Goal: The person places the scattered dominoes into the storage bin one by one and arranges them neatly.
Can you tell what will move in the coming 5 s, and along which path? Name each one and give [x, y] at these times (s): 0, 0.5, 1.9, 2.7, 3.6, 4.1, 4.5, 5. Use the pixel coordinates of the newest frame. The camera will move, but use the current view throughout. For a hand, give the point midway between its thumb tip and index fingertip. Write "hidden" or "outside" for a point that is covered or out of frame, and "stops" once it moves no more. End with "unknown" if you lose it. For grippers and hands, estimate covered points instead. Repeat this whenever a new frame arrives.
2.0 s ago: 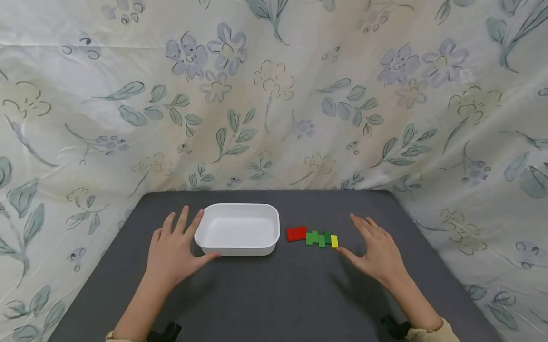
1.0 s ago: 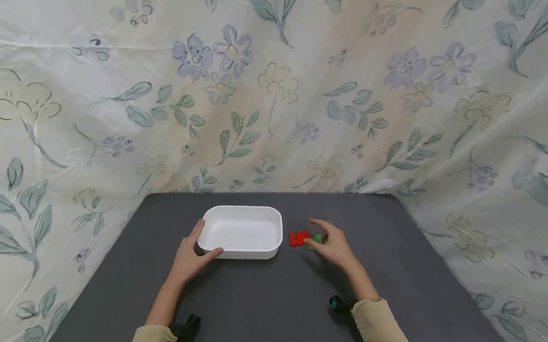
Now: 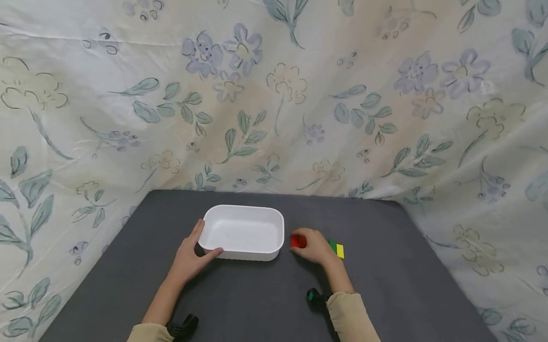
red domino: [294, 241] [294, 241] [288, 217] [251, 222] [228, 229] [223, 230] stops
right hand: [292, 243] [294, 242] [286, 219] [251, 223] [228, 229] [222, 233] [222, 232] [232, 219]

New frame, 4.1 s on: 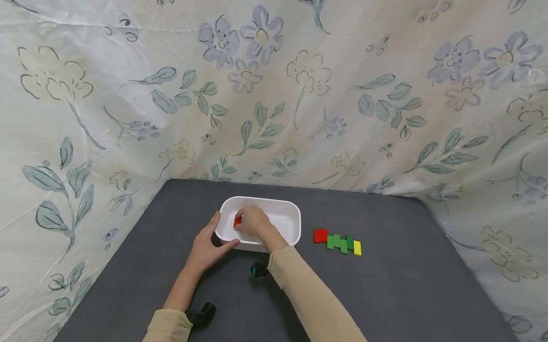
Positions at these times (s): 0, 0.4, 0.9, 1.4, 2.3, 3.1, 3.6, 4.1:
right hand: [236, 224] [237, 223] [247, 211] [289, 213] [324, 239] [327, 240] [327, 239] [327, 232]

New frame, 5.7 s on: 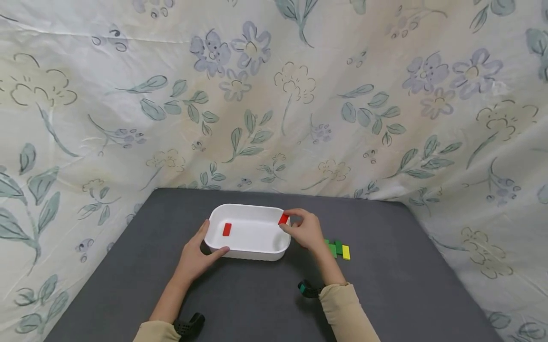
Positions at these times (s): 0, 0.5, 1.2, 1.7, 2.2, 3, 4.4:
red domino: [283, 219] [264, 218] [247, 216] [241, 221] [234, 221] [231, 222] [232, 230]
right hand: [284, 220] [264, 220] [246, 217] [240, 222] [233, 224] [231, 225] [274, 219]

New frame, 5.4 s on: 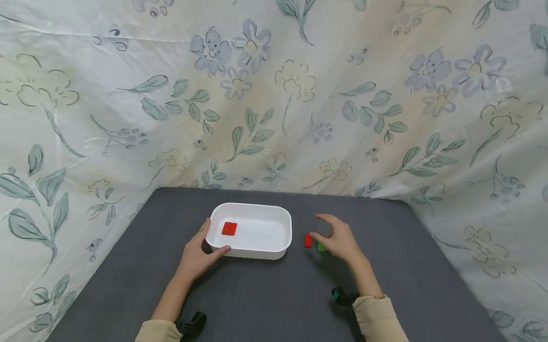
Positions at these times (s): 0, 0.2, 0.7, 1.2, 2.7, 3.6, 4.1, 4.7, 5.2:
red domino: [308, 241] [308, 241] [308, 241] [308, 240] [310, 236] [309, 226] [298, 213] [269, 215] [256, 216]
right hand: [314, 226] [316, 231] [314, 239] [313, 241] [315, 238] [314, 227] [302, 214] [273, 217] [259, 217]

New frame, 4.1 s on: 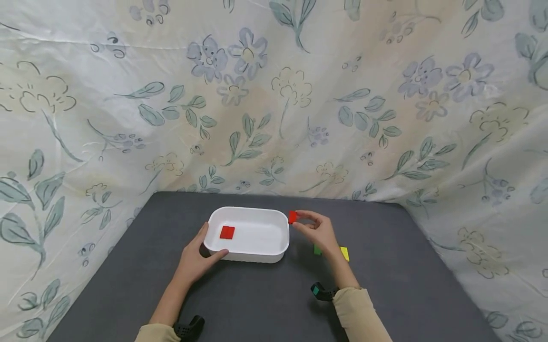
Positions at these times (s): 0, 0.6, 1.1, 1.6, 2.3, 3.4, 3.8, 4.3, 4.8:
red domino: [293, 218] [264, 219] [251, 220] [243, 223] [239, 230] stops
right hand: [296, 219] [267, 221] [254, 221] [245, 224] [241, 231] [240, 231] [239, 231] [242, 222] [264, 218]

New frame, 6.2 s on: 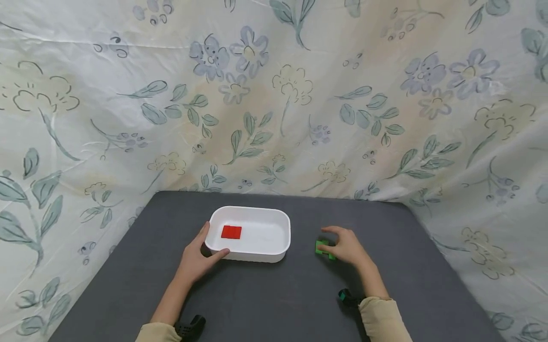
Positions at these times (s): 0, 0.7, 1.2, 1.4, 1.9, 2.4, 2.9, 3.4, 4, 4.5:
green domino: [319, 247] [319, 247] [319, 247] [319, 246] [319, 246] [318, 245] [318, 243] [320, 239] [323, 233] [317, 230]

